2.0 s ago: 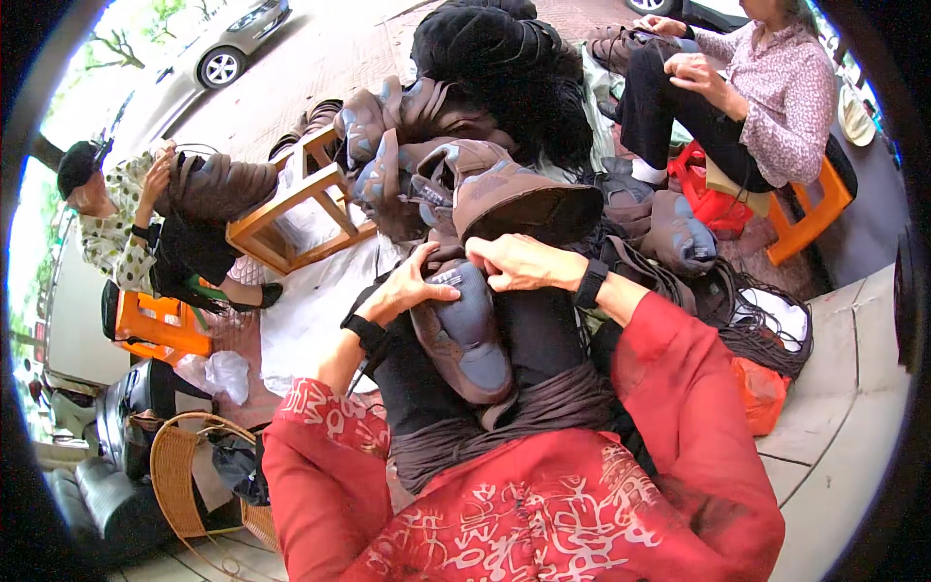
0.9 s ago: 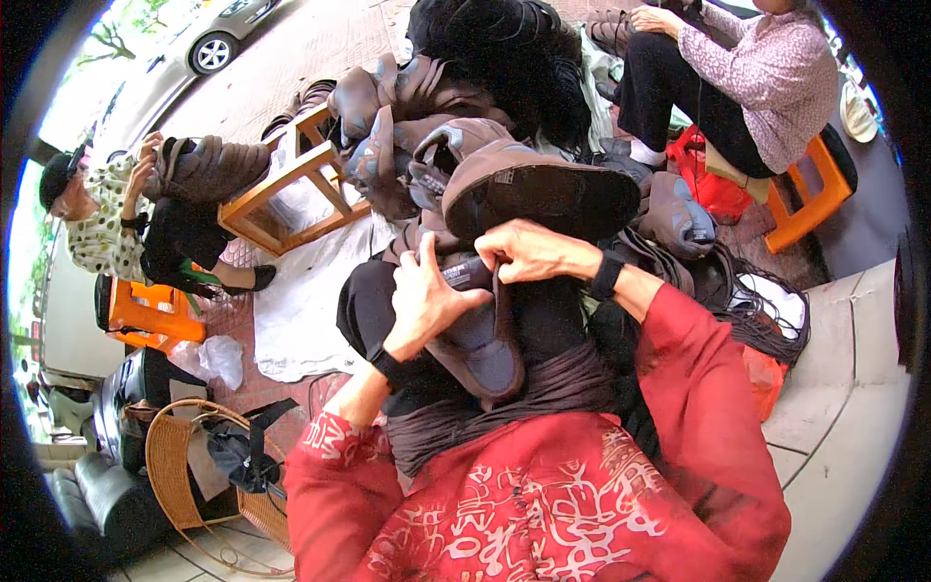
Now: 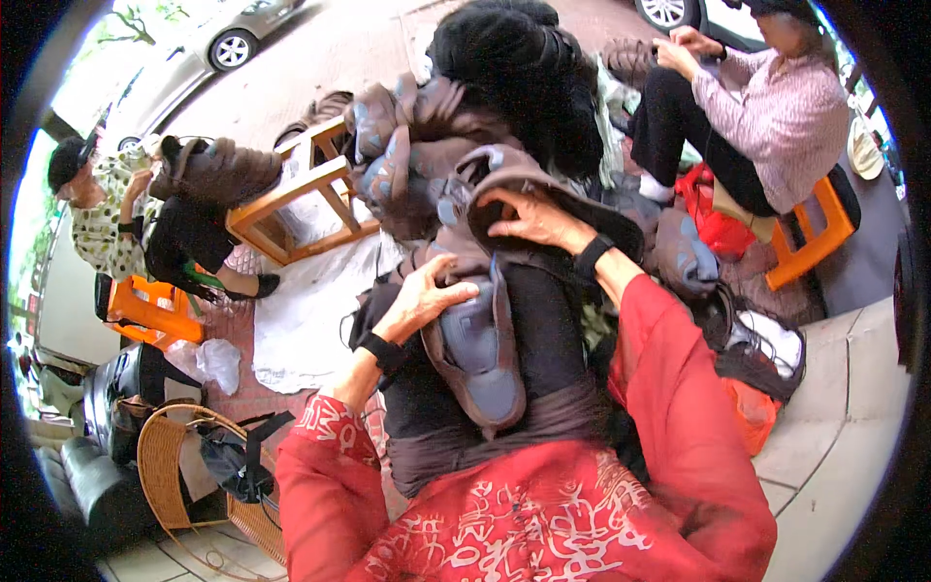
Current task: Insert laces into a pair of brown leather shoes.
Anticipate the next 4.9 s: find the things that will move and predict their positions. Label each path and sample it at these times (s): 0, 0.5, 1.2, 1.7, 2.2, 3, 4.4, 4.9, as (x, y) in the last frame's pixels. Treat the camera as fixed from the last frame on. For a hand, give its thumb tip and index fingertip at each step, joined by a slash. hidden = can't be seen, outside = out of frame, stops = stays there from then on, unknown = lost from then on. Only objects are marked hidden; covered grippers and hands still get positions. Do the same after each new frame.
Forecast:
brown and gray-blue shoe upper: (476, 342) (477, 349) (468, 352) (468, 352) (468, 352) (468, 352) (464, 347) (457, 348)
brown shoe upper with dark lining: (553, 221) (546, 239) stops
dark brown shoelace: hidden hidden hidden (653, 353) (580, 381) (573, 394) (482, 366) (478, 366)
left hand: (475, 293)/(455, 263) (453, 264)/(448, 253) (463, 335)/(477, 335) (534, 427)/(539, 437) (583, 390)/(579, 402) (543, 427)/(552, 403) (460, 338)/(438, 352) (458, 364)/(454, 368)
right hand: (489, 236)/(476, 205) (492, 303)/(485, 274) (550, 405)/(557, 399) (806, 230)/(809, 222) (575, 398)/(561, 357) (599, 385)/(598, 383) (507, 368)/(506, 358) (498, 363)/(502, 359)

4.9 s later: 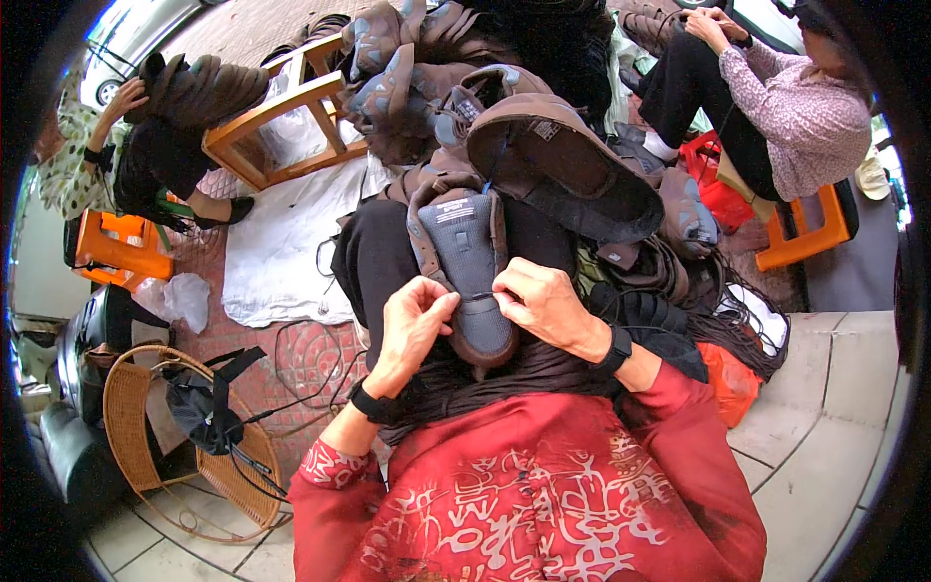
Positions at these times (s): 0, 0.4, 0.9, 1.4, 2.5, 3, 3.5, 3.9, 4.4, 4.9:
left hand: (455, 293)/(449, 298) (465, 298)/(453, 300) (471, 301)/(452, 300) (473, 300)/(452, 301) (472, 295)/(451, 301) (475, 292)/(453, 302) (477, 294)/(453, 301) (470, 302)/(458, 301) (472, 300)/(461, 298) (475, 295)/(459, 298)

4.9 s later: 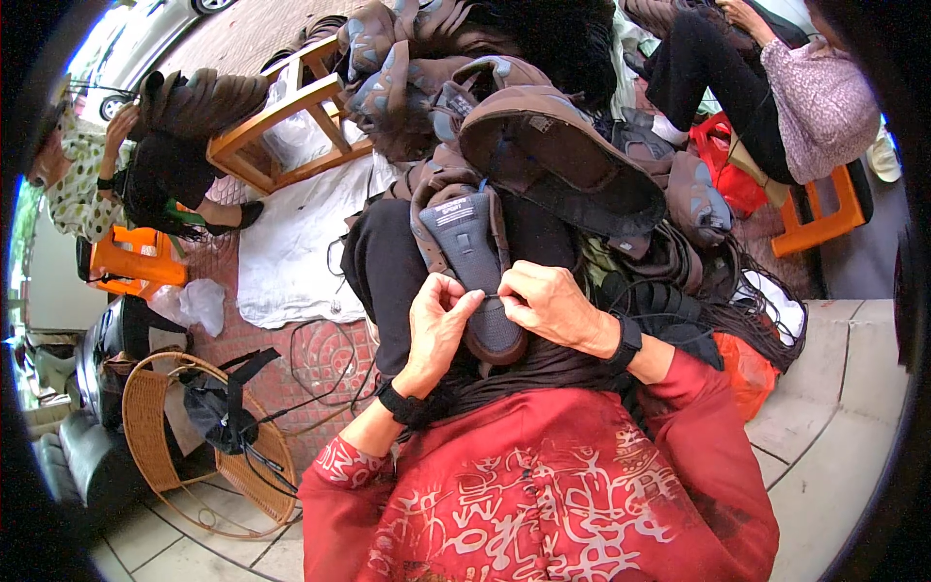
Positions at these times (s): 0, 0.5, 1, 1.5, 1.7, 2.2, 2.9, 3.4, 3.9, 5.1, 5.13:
left hand: (478, 292)/(461, 296) (481, 292)/(462, 298) (477, 299)/(464, 296) (477, 297)/(465, 296) (478, 289)/(465, 295) (479, 292)/(464, 296) (480, 307)/(476, 292) (469, 309)/(467, 296) (461, 304)/(460, 296) stops
right hand: (508, 300)/(512, 295) (505, 301)/(511, 296) (503, 306)/(509, 298) (505, 296)/(507, 291) (503, 294)/(509, 289) (507, 299)/(504, 291) (502, 298)/(511, 293) (504, 305)/(504, 291) (495, 288)/(497, 284) stops

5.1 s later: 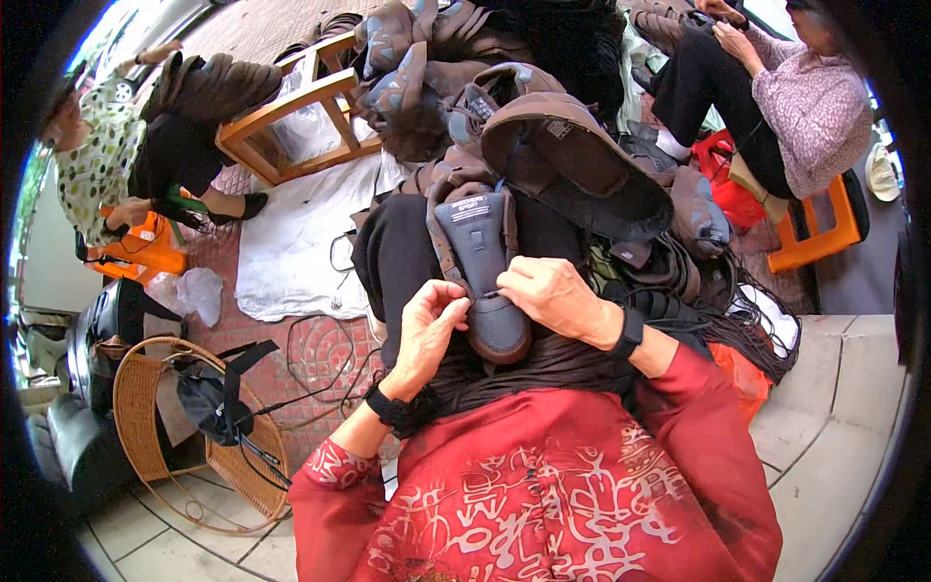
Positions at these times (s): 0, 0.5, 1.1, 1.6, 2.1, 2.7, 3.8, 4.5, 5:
dark brown shoelace: (484, 295) (487, 296) (490, 297) (493, 296) (496, 295) (490, 293) (498, 297) (480, 299) (460, 294)
left hand: (465, 299)/(463, 293) (471, 302)/(465, 297) (477, 304)/(468, 298) (480, 299)/(472, 296) (482, 297)/(472, 296) (484, 293)/(474, 292) (495, 300)/(491, 294) (465, 308)/(462, 295) (453, 302)/(452, 296)
right hand: (510, 293)/(508, 285) (508, 297)/(510, 289) (506, 294)/(511, 287) (511, 296)/(514, 290) (517, 299)/(520, 292) (509, 303)/(509, 295) (510, 298)/(513, 294) (502, 302)/(502, 296) (472, 297)/(478, 292)

